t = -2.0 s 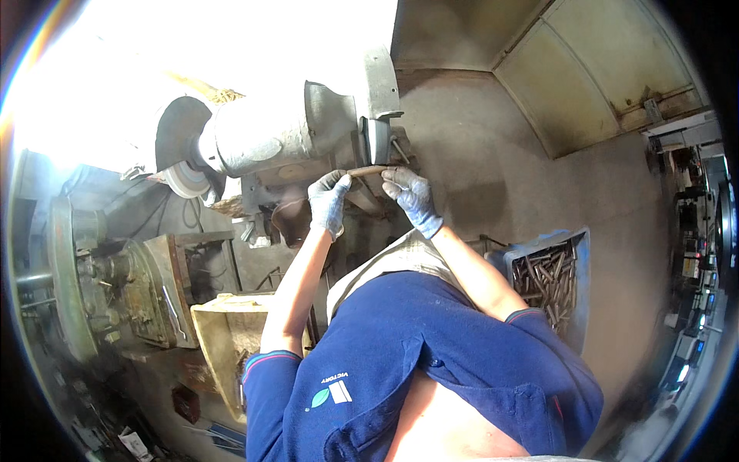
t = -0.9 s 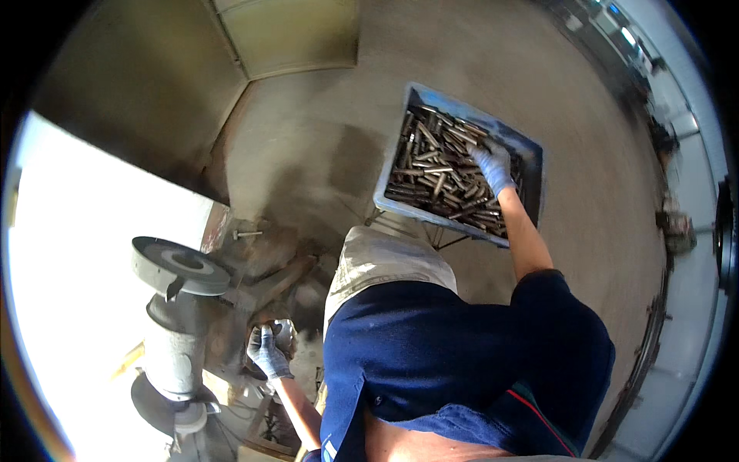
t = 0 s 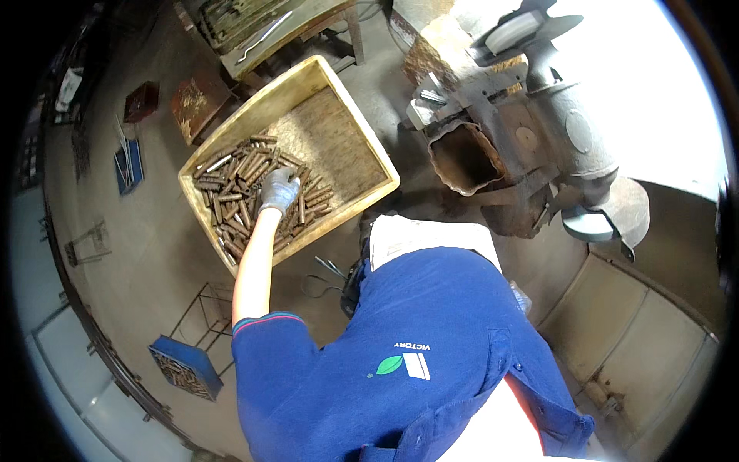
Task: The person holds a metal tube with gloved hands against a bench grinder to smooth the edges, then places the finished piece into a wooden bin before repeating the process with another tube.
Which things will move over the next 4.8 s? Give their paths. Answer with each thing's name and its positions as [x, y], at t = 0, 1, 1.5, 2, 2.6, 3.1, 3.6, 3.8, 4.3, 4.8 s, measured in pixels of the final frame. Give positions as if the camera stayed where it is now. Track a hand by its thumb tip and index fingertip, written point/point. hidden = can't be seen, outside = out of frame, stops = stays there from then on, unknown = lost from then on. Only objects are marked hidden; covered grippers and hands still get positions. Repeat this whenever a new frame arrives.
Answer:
brown metal tube: hidden [305, 143] [512, 213] [534, 240] [562, 246] [555, 230] [556, 235] [552, 222] [551, 230] [549, 208]
left hand: [297, 179]/[293, 170] [305, 147]/[301, 140] [539, 200]/[535, 190] [554, 245]/[557, 233] [549, 231]/[549, 223] [546, 215]/[548, 214] [550, 220]/[551, 220] [544, 208]/[545, 208] [545, 214]/[544, 216] [543, 194]/[542, 195]
right hand: [512, 284]/[510, 285] [496, 313]/[496, 311] [529, 245]/[542, 230] [540, 261]/[546, 254] [559, 271]/[561, 263] [544, 252]/[552, 246] [548, 250]/[554, 246] [547, 241]/[551, 238] [550, 245]/[548, 242] [546, 229]/[546, 221]

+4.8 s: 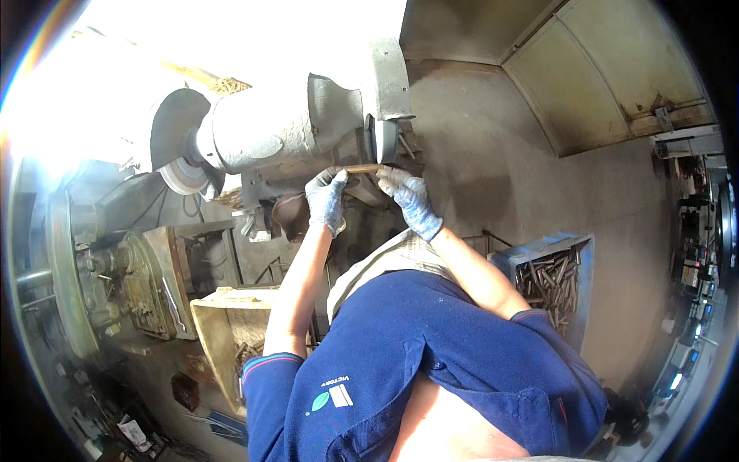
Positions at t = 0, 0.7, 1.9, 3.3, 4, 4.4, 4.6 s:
brown metal tube: [364, 169] [384, 183] [372, 167] [379, 180] [389, 166] [371, 167] [390, 164]
left hand: [346, 172]/[348, 172] [361, 190]/[363, 184] [354, 170]/[358, 169] [355, 189]/[356, 184] [370, 166]/[373, 168] [353, 169]/[356, 172] [369, 166]/[370, 170]
right hand: [381, 185]/[379, 175] [405, 208]/[404, 192] [390, 181]/[390, 174] [394, 212]/[399, 187] [406, 179]/[405, 172] [392, 180]/[390, 172] [405, 175]/[404, 172]

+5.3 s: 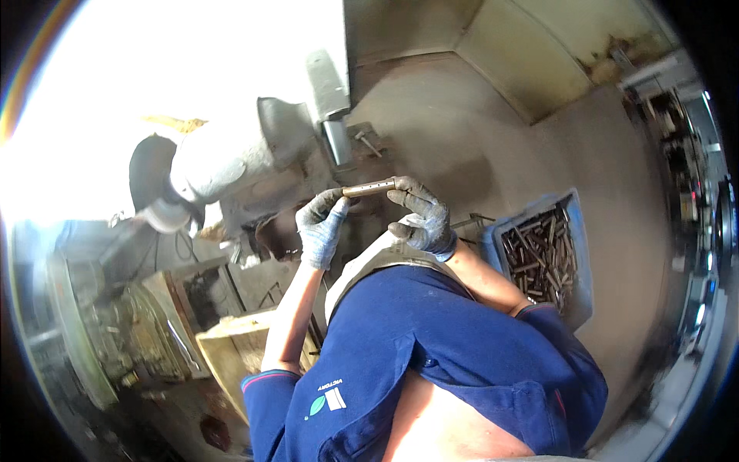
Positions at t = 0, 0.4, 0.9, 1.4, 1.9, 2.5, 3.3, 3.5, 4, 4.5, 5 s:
brown metal tube: [369, 188] [520, 223] hidden hidden hidden hidden hidden hidden hidden hidden hidden
brown metal tube: hidden hidden hidden hidden hidden [256, 304] [342, 185] [344, 179] [344, 170] [358, 164] [326, 179]
left hand: [345, 201]/[344, 193] [329, 215]/[331, 216] [297, 226]/[299, 226] [253, 368]/[249, 364] [297, 354]/[295, 354] [241, 313]/[252, 309] [323, 200]/[324, 199] [327, 190]/[328, 188] [329, 178]/[332, 176] [339, 173]/[343, 172] [311, 188]/[312, 185]
right hand: [388, 230]/[391, 196] [522, 243]/[521, 237] [482, 228]/[488, 225] [401, 224]/[400, 219] [387, 212]/[387, 208] [353, 258]/[341, 244] [363, 193]/[358, 187] [364, 188]/[360, 181] [365, 178]/[362, 173] [372, 172]/[372, 171] [347, 190]/[346, 180]

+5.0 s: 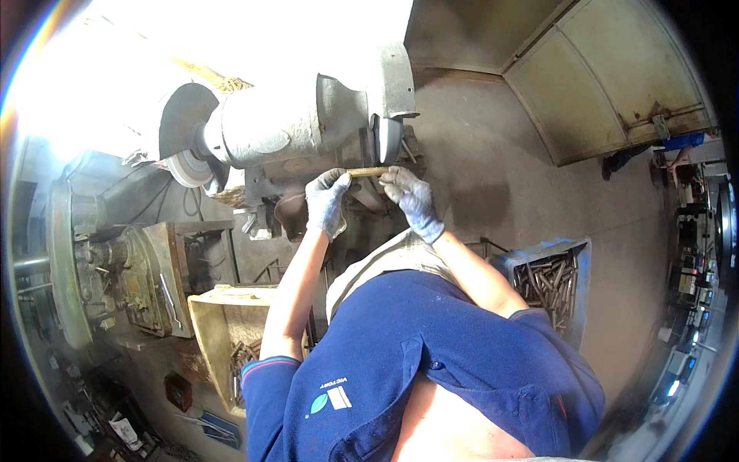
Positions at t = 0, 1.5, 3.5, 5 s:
brown metal tube: [367, 172] [388, 167] [393, 169] [379, 184]
left hand: [349, 176]/[351, 174] [372, 167]/[374, 169] [377, 171]/[380, 170] [356, 193]/[357, 188]
right hand: [386, 188]/[386, 178] [406, 182]/[406, 175] [414, 178]/[411, 173] [401, 216]/[398, 191]

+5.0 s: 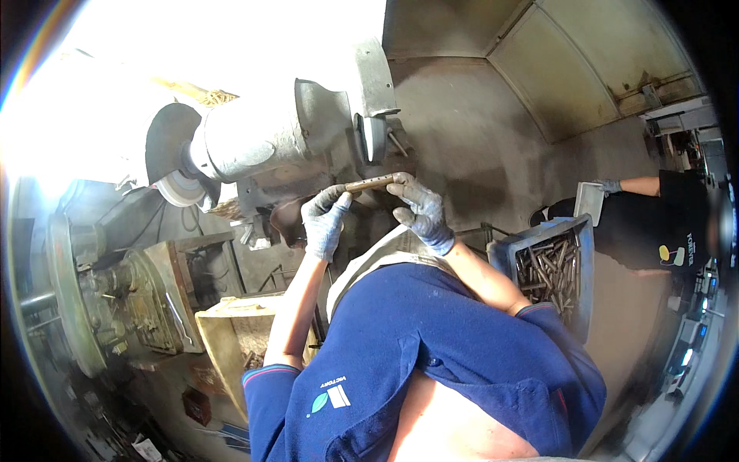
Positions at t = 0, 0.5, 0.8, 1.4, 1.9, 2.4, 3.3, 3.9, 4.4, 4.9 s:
brown metal tube: [371, 182] [384, 190] [383, 180] [368, 167] [368, 183] [493, 219] hidden hidden hidden hidden
left hand: [348, 195]/[349, 189] [358, 205]/[359, 193] [357, 189]/[359, 187] [351, 171]/[353, 170] [352, 189]/[355, 196] [369, 213]/[367, 220] [245, 294]/[245, 290] [296, 340]/[293, 338] [296, 335]/[293, 334] [291, 258]/[300, 248]
right hand: [395, 213]/[391, 189] [410, 235]/[408, 199] [407, 215]/[407, 186] [387, 179]/[386, 171] [386, 191]/[382, 183] [506, 231]/[500, 227] [446, 234]/[445, 230] [432, 209]/[434, 206] [447, 226]/[447, 224] [355, 259]/[344, 238]

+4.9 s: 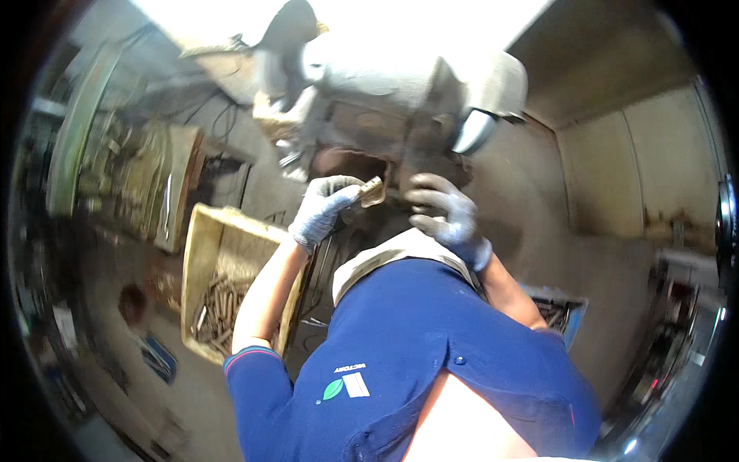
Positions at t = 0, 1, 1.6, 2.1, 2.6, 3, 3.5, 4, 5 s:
brown metal tube: [367, 189] [459, 173] [459, 165] [461, 166] [438, 153] [451, 174] [459, 174] [463, 170] [461, 165]
left hand: [355, 192]/[362, 189] [436, 169]/[437, 167] [446, 161]/[448, 161] [442, 159]/[444, 161] [422, 149]/[423, 150] [425, 166]/[426, 165] [438, 171]/[437, 169] [442, 168]/[444, 166] [441, 159]/[444, 161]
right hand: [416, 223]/[416, 200] [469, 195]/[471, 186] [472, 182]/[471, 177] [470, 180]/[465, 177] [453, 171]/[449, 166] [460, 211]/[468, 190] [469, 207]/[473, 190] [472, 190]/[475, 182] [469, 176]/[466, 183]

